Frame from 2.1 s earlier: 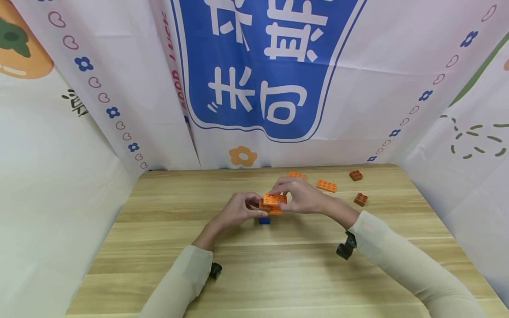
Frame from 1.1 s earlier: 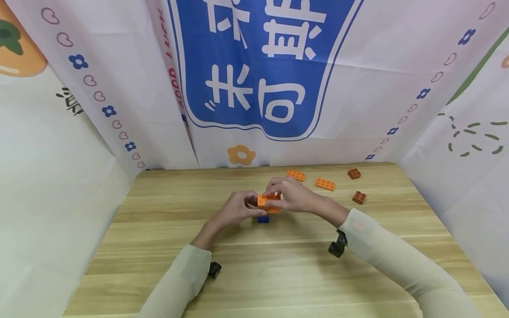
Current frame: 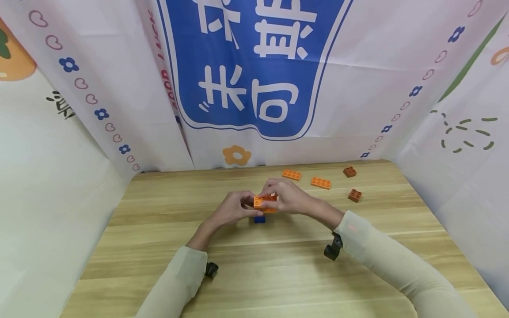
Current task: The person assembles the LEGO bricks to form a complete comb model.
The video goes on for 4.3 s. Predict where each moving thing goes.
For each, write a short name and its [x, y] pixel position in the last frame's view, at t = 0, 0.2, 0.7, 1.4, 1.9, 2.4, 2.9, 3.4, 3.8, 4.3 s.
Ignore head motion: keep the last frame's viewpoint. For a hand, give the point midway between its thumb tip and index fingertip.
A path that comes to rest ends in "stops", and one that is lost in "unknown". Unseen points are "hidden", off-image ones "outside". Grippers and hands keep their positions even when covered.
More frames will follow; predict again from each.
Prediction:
right hand: [252, 203] [252, 202] [259, 201] [278, 199] [295, 198] [311, 196] [325, 197] [335, 198] [340, 198] [343, 200]

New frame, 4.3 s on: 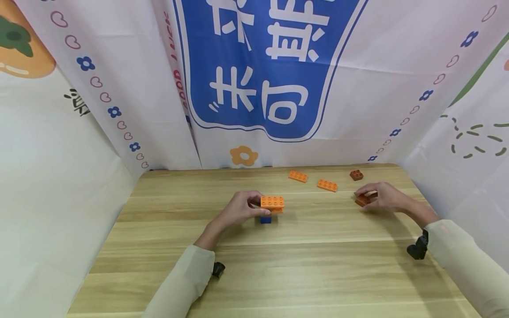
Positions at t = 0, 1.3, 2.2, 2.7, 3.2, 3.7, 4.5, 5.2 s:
brown 2x2 LEGO brick: [362, 200] [359, 202] [345, 195] [332, 192] [317, 190] [305, 190] [289, 190] [274, 193]
right hand: [350, 202] [350, 202] [336, 196] [323, 194] [308, 193] [297, 193] [279, 194] [265, 197]

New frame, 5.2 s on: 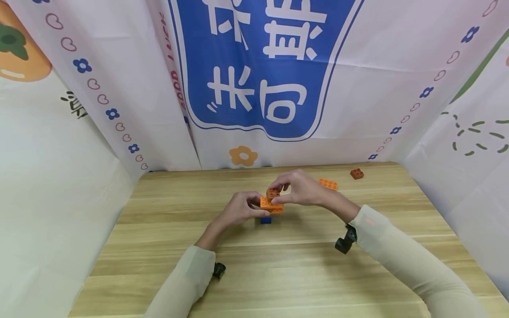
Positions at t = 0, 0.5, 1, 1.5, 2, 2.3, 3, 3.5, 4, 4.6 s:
right hand: [264, 198] [259, 201] [257, 200] [259, 199] [258, 200] [259, 199] [258, 200] [264, 198] [277, 195] [292, 192]

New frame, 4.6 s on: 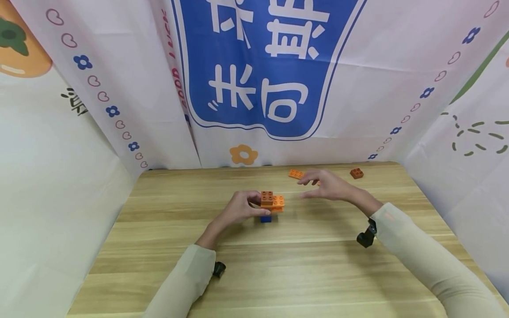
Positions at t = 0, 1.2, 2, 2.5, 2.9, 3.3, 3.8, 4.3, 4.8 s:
right hand: [293, 191] [315, 185] [318, 185] [317, 186] [317, 188] [318, 189] [317, 191] [316, 188] [312, 187]

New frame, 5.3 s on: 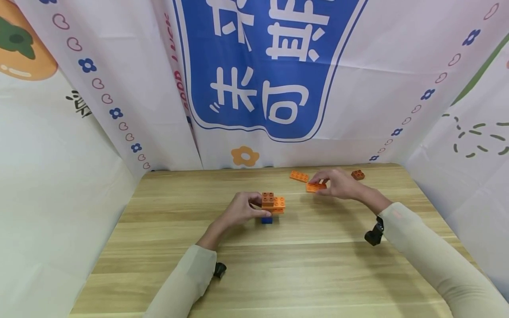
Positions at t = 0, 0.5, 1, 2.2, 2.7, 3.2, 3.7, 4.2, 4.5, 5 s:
flat orange 2x4 LEGO plate: [317, 187] [309, 188] [301, 188] [280, 191] [276, 193] stops
right hand: [305, 189] [297, 190] [290, 191] [269, 195] [265, 197] [263, 197] stops

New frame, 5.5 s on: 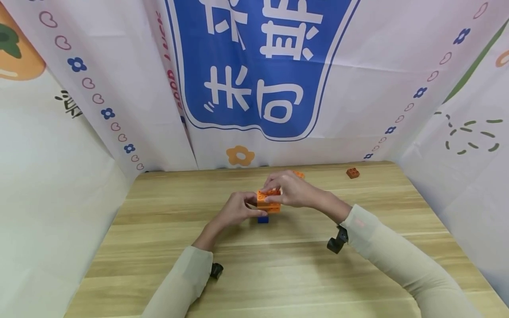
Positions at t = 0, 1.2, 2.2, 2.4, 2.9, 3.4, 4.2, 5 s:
right hand: [256, 197] [282, 187] [309, 184] [314, 183] [325, 181] [333, 178] [338, 175] [340, 175]

